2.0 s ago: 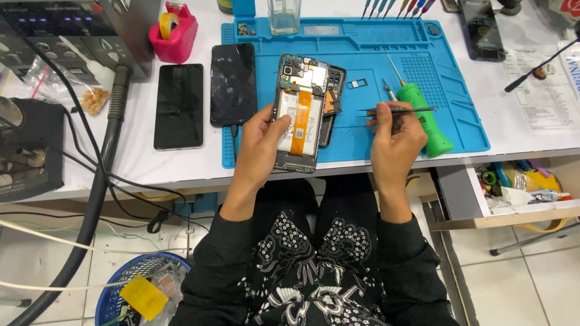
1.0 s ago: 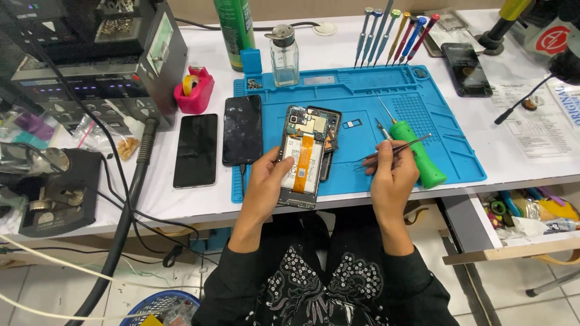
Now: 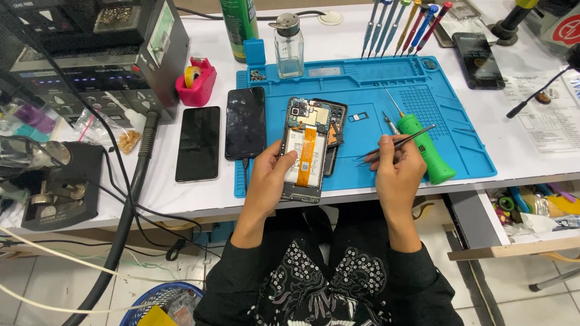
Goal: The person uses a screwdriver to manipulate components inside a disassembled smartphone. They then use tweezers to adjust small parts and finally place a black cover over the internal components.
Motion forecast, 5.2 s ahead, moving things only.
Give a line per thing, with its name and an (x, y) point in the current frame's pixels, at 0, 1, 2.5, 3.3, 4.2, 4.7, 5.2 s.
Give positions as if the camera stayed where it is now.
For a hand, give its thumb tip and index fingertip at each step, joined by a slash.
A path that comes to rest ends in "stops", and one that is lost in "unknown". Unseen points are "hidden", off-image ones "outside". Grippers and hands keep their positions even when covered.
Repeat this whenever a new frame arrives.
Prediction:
right hand: (385, 135)/(379, 147) (384, 136)/(379, 147) (392, 135)/(381, 146) (393, 134)/(383, 148) (410, 138)/(383, 154) (407, 138)/(381, 153) (405, 139)/(381, 154)

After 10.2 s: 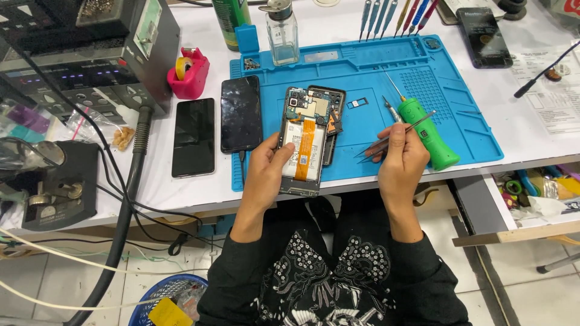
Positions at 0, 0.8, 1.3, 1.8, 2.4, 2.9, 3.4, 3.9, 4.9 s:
right hand: (401, 123)/(380, 142) (401, 125)/(380, 144) (387, 126)/(380, 142) (388, 127)/(379, 145) (388, 126)/(378, 145) (387, 127)/(378, 145) (388, 128)/(379, 146) (389, 127)/(381, 144) (376, 125)/(374, 138)

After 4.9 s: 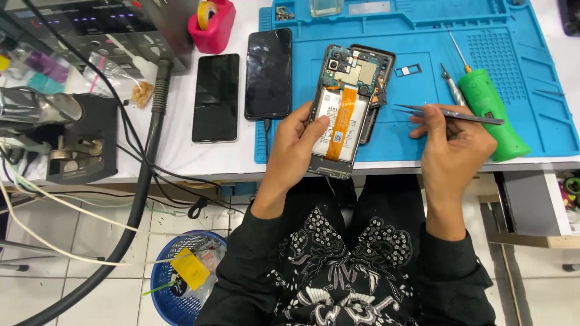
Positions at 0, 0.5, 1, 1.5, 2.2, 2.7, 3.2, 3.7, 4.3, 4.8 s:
metal tweezers: (449, 114) (452, 118) (449, 118) (455, 120) (448, 116) (447, 115) (446, 117) (446, 114) (453, 123) (464, 135)
right hand: (429, 99)/(422, 114) (439, 105)/(431, 117) (434, 102)/(426, 118) (438, 106)/(430, 116) (430, 101)/(426, 114) (430, 104)/(426, 108) (437, 106)/(428, 105) (437, 104)/(429, 103) (442, 111)/(434, 111) (448, 122)/(438, 114)

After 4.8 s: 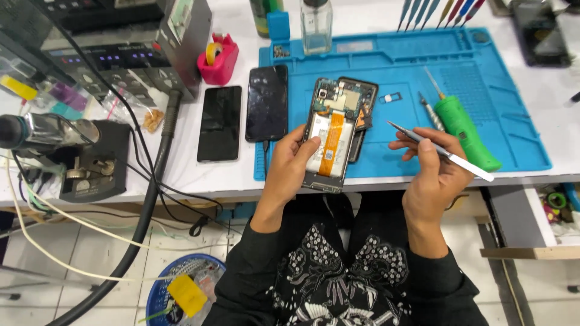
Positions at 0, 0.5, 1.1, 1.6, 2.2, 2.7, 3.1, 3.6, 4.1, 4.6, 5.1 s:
metal tweezers: (439, 149) (427, 125) (424, 135) (424, 134) (425, 135) (425, 138) (436, 132) (445, 131) (444, 132) (445, 132) (438, 124)
left hand: (322, 138)/(331, 124) (319, 137)/(329, 131) (321, 140)/(332, 136) (320, 139)/(330, 131) (320, 138)/(328, 128) (320, 140)/(330, 131) stops
right hand: (424, 138)/(416, 132) (423, 120)/(417, 118) (410, 126)/(405, 146) (399, 127)/(400, 152) (398, 127)/(398, 153) (401, 128)/(398, 149) (416, 123)/(403, 138) (428, 122)/(416, 119) (425, 123)/(415, 120) (423, 123)/(414, 122) (442, 123)/(430, 127)

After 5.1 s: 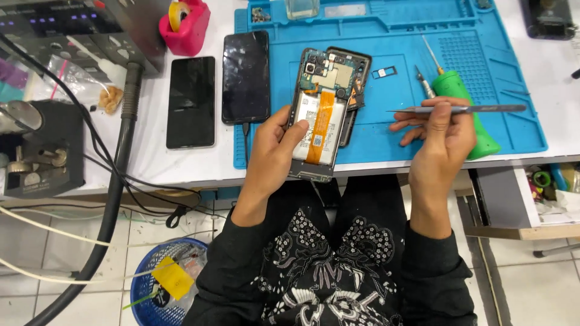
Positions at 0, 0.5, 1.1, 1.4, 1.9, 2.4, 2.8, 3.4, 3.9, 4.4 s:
disassembled smartphone with orange ribbon cable: (320, 114) (316, 112) (315, 113) (322, 109) (338, 151) (337, 162) (334, 167) (331, 169) (337, 169) (343, 160)
metal tweezers: (458, 110) (418, 104) (404, 117) stops
left hand: (306, 121)/(318, 113) (304, 120)/(312, 106) (299, 119)/(312, 109) (289, 117)/(316, 109) (303, 151)/(326, 139) (318, 157)/(323, 145) (320, 158)/(322, 149) (319, 153)/(319, 151) (307, 148)/(324, 143) (287, 218)/(283, 164)
right hand: (445, 101)/(429, 105) (403, 100)/(436, 131) (402, 101)/(420, 115) (347, 141)/(339, 128) (359, 171)/(347, 166) (358, 189)/(349, 186) (354, 191)/(347, 189) (353, 193)/(345, 192) (363, 181)/(350, 174) (366, 172)/(351, 165)

